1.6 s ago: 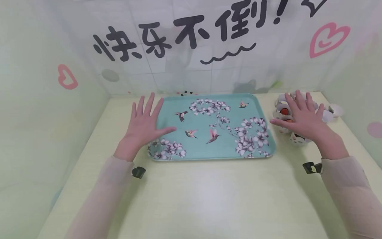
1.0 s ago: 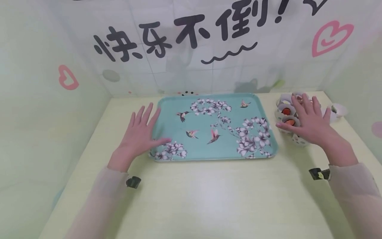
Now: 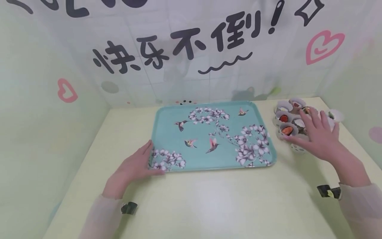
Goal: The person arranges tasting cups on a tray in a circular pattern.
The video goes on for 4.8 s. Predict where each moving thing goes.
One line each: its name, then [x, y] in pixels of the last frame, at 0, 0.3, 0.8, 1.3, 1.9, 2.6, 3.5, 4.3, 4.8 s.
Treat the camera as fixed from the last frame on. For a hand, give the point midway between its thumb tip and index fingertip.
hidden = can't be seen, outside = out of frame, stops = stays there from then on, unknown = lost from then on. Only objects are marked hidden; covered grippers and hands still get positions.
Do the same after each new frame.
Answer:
paper cup with white sushi: hidden [311, 135] [311, 135] [311, 135] [313, 135] [314, 135] [328, 133] [321, 131] [315, 129]
right hand: [288, 122] [293, 124] [315, 130] [313, 138] [310, 136] [310, 134] [323, 134] unknown

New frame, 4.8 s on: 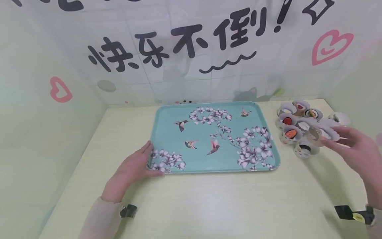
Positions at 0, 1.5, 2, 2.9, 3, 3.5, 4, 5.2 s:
paper cup with white sushi: [322, 133] [279, 128] [269, 126] [252, 120] [250, 120] [239, 113] [230, 107] [213, 108]
right hand: [319, 135] [275, 127] [266, 126] [248, 120] [246, 118] [235, 112] [225, 105] [208, 107]

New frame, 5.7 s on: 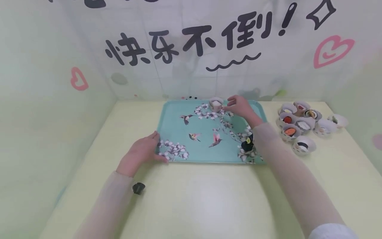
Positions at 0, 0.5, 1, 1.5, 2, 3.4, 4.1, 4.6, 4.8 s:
right hand: [220, 104] [234, 104] [267, 109] [297, 125] [305, 133] [300, 143] [301, 144] [300, 142] [298, 141]

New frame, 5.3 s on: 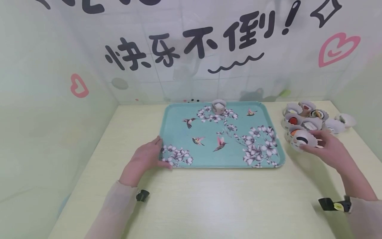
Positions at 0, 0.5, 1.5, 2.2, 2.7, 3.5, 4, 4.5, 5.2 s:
paper cup with black-topped sushi: [304, 140] [294, 137] [277, 131] [256, 123] [247, 116] [240, 111] [234, 111] [233, 108] [233, 108]
right hand: [299, 139] [288, 136] [271, 129] [249, 121] [241, 115] [235, 110] [229, 110] [228, 108] [237, 102]

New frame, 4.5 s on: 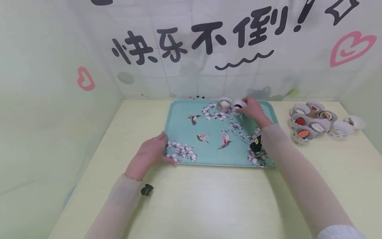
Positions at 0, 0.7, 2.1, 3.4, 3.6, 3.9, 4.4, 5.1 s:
right hand: [234, 106] [244, 100] [292, 124] [309, 131] [311, 131] [309, 132] [302, 134] [300, 133]

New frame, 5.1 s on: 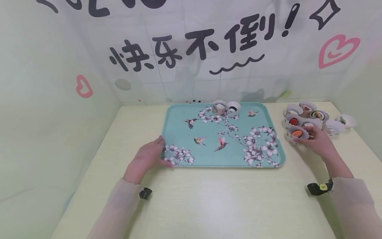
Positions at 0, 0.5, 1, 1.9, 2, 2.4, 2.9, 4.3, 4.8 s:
paper cup with orange salmon sushi: [297, 135] [296, 134] [295, 133] [290, 131] [289, 131] [284, 129] [277, 127] [253, 119] [245, 117]
right hand: [293, 133] [292, 132] [291, 132] [285, 130] [283, 129] [279, 127] [271, 126] [247, 117] [240, 116]

